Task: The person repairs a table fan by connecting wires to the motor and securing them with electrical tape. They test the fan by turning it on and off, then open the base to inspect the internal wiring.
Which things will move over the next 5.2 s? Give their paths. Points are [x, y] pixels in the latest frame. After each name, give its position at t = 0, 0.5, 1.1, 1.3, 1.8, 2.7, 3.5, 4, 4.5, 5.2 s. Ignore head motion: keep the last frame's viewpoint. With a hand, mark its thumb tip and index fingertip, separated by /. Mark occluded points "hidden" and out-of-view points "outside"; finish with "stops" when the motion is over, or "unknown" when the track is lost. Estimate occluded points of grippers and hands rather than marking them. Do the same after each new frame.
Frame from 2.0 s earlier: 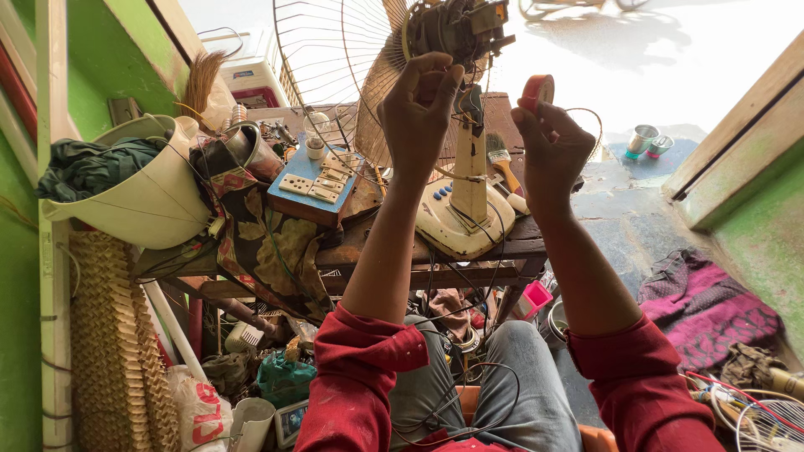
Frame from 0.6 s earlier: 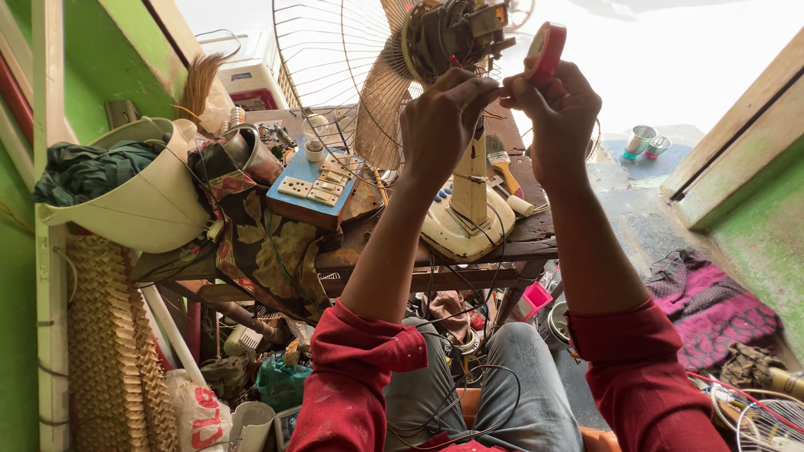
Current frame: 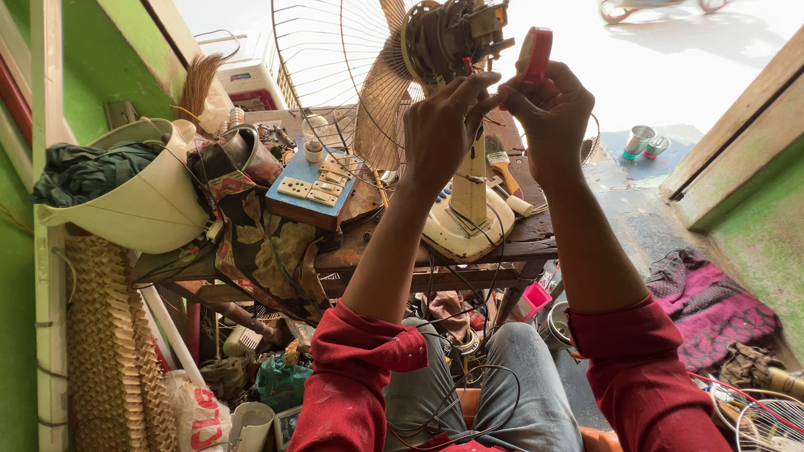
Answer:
red electrical tape roll: [534, 55] [541, 63] [513, 241] [505, 235] [525, 212] [526, 225] stops
thin black power cord: [484, 367] [484, 367] [468, 351] [471, 341] [493, 365] [485, 336] [470, 306] [453, 324] [470, 283] [416, 320]
left hand: [498, 100]/[496, 76] [483, 109]/[479, 85] [438, 308]/[432, 301] [459, 319]/[453, 303] [487, 394]/[485, 360] [416, 313]/[415, 295] [393, 282]/[380, 265] [419, 306]/[412, 295] [357, 309]/[352, 318] [388, 369]/[387, 323]
right hand: [502, 92]/[517, 66] [517, 94]/[528, 76] [504, 251]/[515, 250] [488, 247]/[507, 244] [521, 216]/[531, 218] [539, 257]/[534, 267] [543, 252]/[527, 263] [504, 331]/[491, 334] [633, 290]/[628, 285] [445, 294]/[437, 300]

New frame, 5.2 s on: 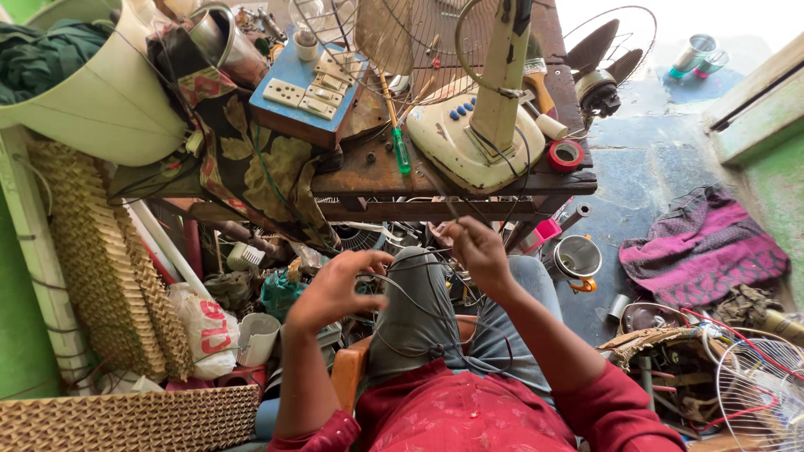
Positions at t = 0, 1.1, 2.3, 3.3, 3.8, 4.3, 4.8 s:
thin black power cord: [421, 264] [407, 258] stops
left hand: [386, 307]/[386, 260] [235, 91]/[223, 87] [238, 77]/[226, 83] [237, 66]/[235, 71] [239, 75]/[232, 77] [255, 72]/[231, 64] [257, 69]/[236, 64]
right hand: [452, 230]/[442, 235] [448, 277]/[457, 249] [455, 294]/[463, 266] stops

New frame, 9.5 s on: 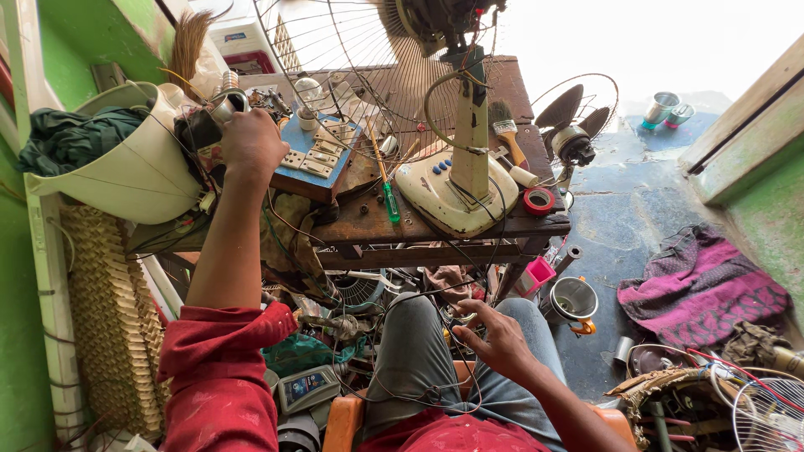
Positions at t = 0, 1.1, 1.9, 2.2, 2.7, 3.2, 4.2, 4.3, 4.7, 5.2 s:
left hand: [283, 146]/[272, 139] [293, 151]/[275, 141] [287, 152]/[278, 137] [287, 147]/[278, 132] [281, 153]/[275, 143] [293, 154]/[281, 139] [294, 163]/[277, 147] [294, 160]/[277, 144] [297, 148]/[282, 132] [295, 149]/[287, 137]
right hand: [455, 332]/[461, 304] [454, 333]/[460, 306] [455, 333]/[461, 306] [455, 333]/[461, 306] [455, 332]/[461, 307] [458, 331]/[464, 305] [463, 331]/[470, 304] [463, 332]/[470, 305] [464, 331]/[472, 305] [429, 267]/[452, 211]

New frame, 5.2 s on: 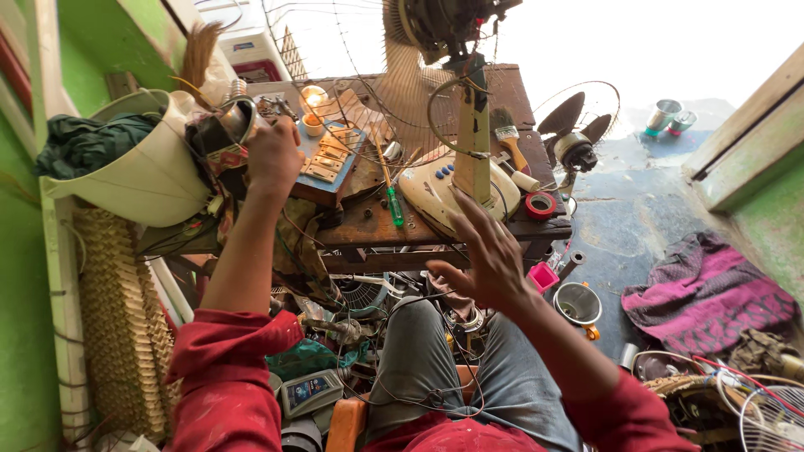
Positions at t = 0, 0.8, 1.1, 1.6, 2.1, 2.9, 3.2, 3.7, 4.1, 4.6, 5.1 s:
left hand: [301, 153]/[293, 141] [310, 155]/[298, 145] [321, 134]/[296, 116] [344, 99]/[345, 55] [359, 111]/[363, 68] [353, 103]/[365, 65] [358, 113]/[366, 79] [364, 109]/[373, 69] [352, 113]/[363, 75] [358, 108]/[367, 67] [358, 108]/[367, 64]
right hand: [432, 268]/[454, 213] [383, 210]/[411, 138] [387, 214]/[414, 143] [397, 235]/[424, 167] [397, 238]/[423, 166] stops

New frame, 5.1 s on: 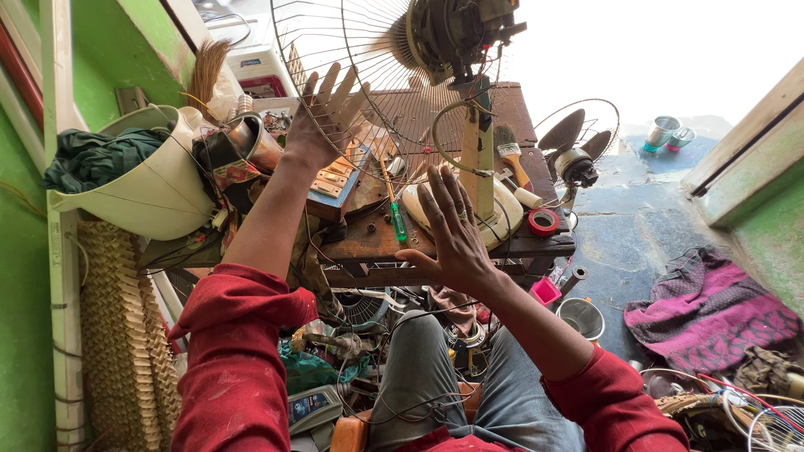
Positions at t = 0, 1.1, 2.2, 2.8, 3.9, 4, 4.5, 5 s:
left hand: [361, 125]/[369, 84] [307, 55]/[327, 45] [366, 128]/[373, 92] [364, 124]/[371, 90] [338, 140]/[346, 106] [336, 121]/[341, 84] [355, 115]/[361, 76] [349, 122]/[355, 85]

